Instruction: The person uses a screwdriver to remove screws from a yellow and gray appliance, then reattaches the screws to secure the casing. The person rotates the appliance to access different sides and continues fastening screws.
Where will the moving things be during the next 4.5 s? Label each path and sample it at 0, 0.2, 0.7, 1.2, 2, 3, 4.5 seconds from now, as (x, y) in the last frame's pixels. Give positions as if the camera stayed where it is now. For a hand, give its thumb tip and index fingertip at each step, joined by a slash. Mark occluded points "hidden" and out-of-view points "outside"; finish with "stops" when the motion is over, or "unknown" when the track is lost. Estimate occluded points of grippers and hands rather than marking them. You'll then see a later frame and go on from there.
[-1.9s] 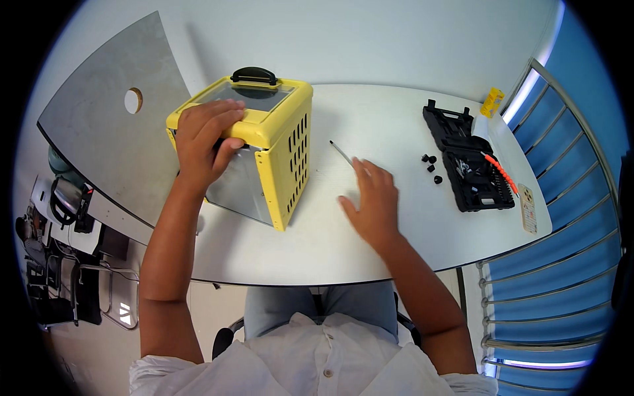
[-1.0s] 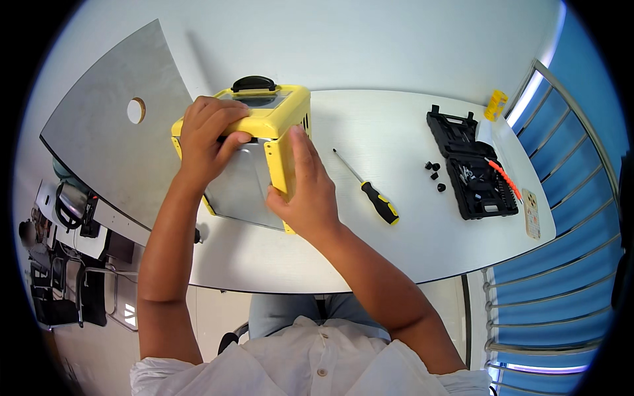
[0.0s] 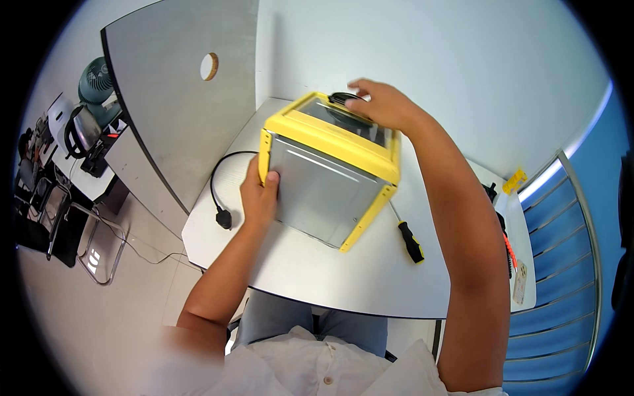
yellow and gray toaster oven: (329, 170) (335, 173) (337, 171) (335, 171) (339, 172) (333, 170) (347, 163)
left hand: (275, 169)/(266, 151) (274, 173)/(268, 153) (275, 172)/(272, 150) (275, 169)/(272, 148) (267, 167)/(273, 145) (266, 161)/(278, 146) (308, 135)/(309, 116)
right hand: (348, 104)/(354, 90) (352, 106)/(359, 103) (359, 86)/(366, 81) (365, 61)/(366, 59) (352, 99)/(351, 101) (405, 80)/(401, 73) (383, 198)/(400, 164)

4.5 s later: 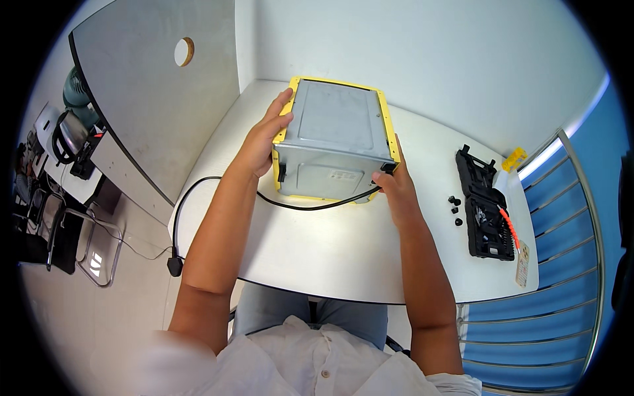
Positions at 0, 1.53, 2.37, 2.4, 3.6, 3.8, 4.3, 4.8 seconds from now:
yellow and gray toaster oven: (335, 141) (329, 140) (331, 139) (331, 138) (348, 143) stops
black and yellow screwdriver: (386, 209) (386, 209) (386, 209) (386, 209) (463, 207) (434, 224) (420, 241) (425, 240)
left hand: (289, 112)/(291, 93) (281, 129)/(294, 116) (281, 126)/(294, 115) (281, 127)/(294, 115) (326, 107)/(329, 79) (401, 170)/(416, 130) (376, 170)/(404, 140) (378, 169)/(402, 142)
right hand: (374, 176)/(393, 139) (399, 172)/(380, 151) (392, 179)/(395, 150) (399, 180)/(402, 155) (458, 217)/(448, 206) (426, 246)/(426, 234) (411, 267)/(419, 246) (412, 263)/(423, 243)

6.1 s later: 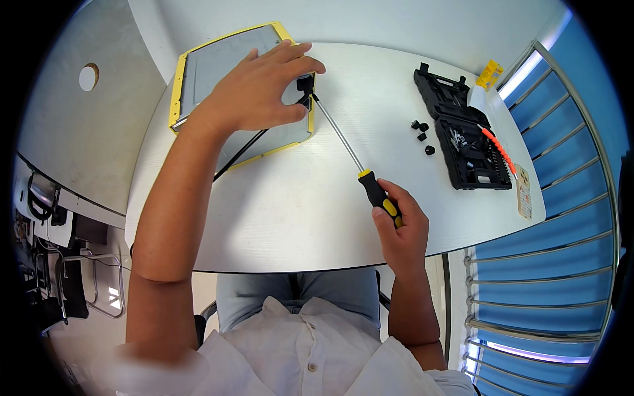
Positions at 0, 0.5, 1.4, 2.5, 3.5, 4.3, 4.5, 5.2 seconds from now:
right hand: (376, 211)/(381, 185) (375, 210)/(383, 182) (382, 211)/(381, 179) (367, 210)/(378, 167) (362, 246)/(404, 200) (378, 227)/(399, 196) (369, 227)/(387, 204) (382, 223)/(397, 202)

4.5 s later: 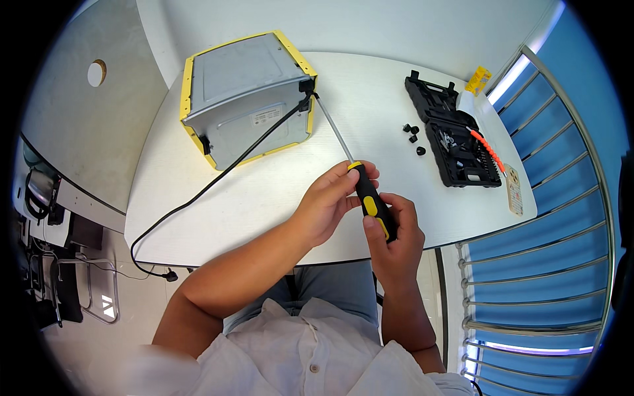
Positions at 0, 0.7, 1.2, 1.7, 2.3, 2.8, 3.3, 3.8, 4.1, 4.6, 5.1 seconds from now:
black and yellow screwdriver: (357, 169) (364, 168) (367, 165) (388, 142) (388, 140) (387, 144) (388, 146) (386, 144) (389, 140) (389, 146) (388, 151)
left hand: (354, 170)/(372, 170) (366, 179)/(382, 169) (367, 180)/(380, 170) (383, 142)/(387, 157) (388, 143)/(395, 147) (375, 135)/(387, 142) (377, 136)/(382, 142) (367, 130)/(377, 130) (322, 104)/(337, 105) (316, 101)/(335, 98) (314, 100)/(333, 98)
right hand: (367, 218)/(383, 197) (379, 215)/(392, 195) (386, 209)/(396, 189) (417, 186)/(421, 152) (426, 169)/(438, 154) (419, 184)/(430, 157) (412, 191)/(424, 159) (421, 169)/(428, 154) (411, 179)/(427, 157) (409, 184)/(425, 164) (408, 188)/(424, 169)

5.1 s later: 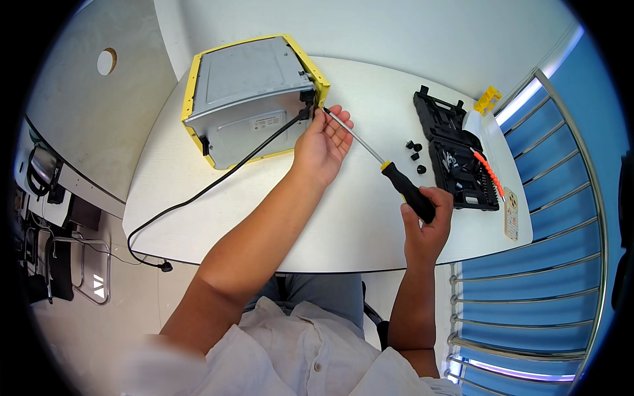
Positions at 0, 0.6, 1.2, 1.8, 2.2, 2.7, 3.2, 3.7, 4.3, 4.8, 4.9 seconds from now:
yellow and gray toaster oven: (254, 101) (254, 101) (254, 101) (254, 101) (254, 101) (254, 101) (254, 102) (246, 98) (244, 99) (241, 98) (238, 99)
black and yellow screwdriver: (387, 168) (445, 174) (451, 170) (451, 169) (468, 175) (339, 228) (309, 221) (303, 210) (299, 211) (281, 211) (281, 211)
small metal screw: (323, 108) hidden hidden hidden (374, 133) stops
left hand: (319, 110)/(338, 109) (372, 147)/(370, 151) (377, 140)/(378, 140) (364, 131)/(370, 129) (371, 181)/(382, 165) (163, 101)/(179, 73) (226, 80)/(249, 82) (218, 90)/(244, 86) (218, 92)/(243, 87) (224, 90)/(246, 87) (225, 93)/(243, 81)
right hand: (403, 207)/(421, 190) (450, 215)/(464, 206) (455, 206)/(466, 200) (455, 205)/(466, 199) (467, 210)/(471, 202) (348, 269)/(348, 242) (322, 258)/(328, 229) (315, 246)/(321, 218) (310, 248)/(320, 217) (303, 250)/(301, 227) (302, 249)/(298, 227)

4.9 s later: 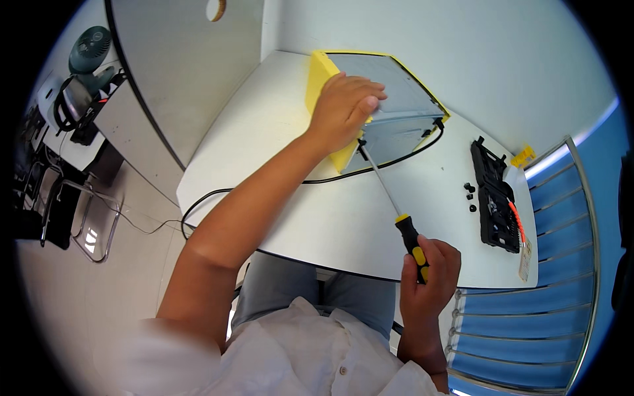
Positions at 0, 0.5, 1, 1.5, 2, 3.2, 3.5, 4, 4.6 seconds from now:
black and yellow screwdriver: (403, 221) (394, 217) (385, 216) (378, 217) (365, 223) (366, 216) (360, 213) (402, 228) (417, 220)
left hand: (374, 101)/(380, 95) (375, 197)/(378, 211) (376, 192)/(379, 205) (369, 190)/(372, 204) (358, 194)/(367, 208) (329, 158)/(331, 179) (354, 77)/(364, 73) (374, 93)/(369, 99) (372, 99)/(373, 92)
right hand: (410, 256)/(422, 237) (397, 254)/(407, 237) (431, 275)/(419, 235) (381, 279)/(399, 259) (409, 267)/(402, 233) (408, 255)/(361, 241) (405, 254)/(356, 236) (423, 274)/(414, 248) (432, 258)/(446, 237)

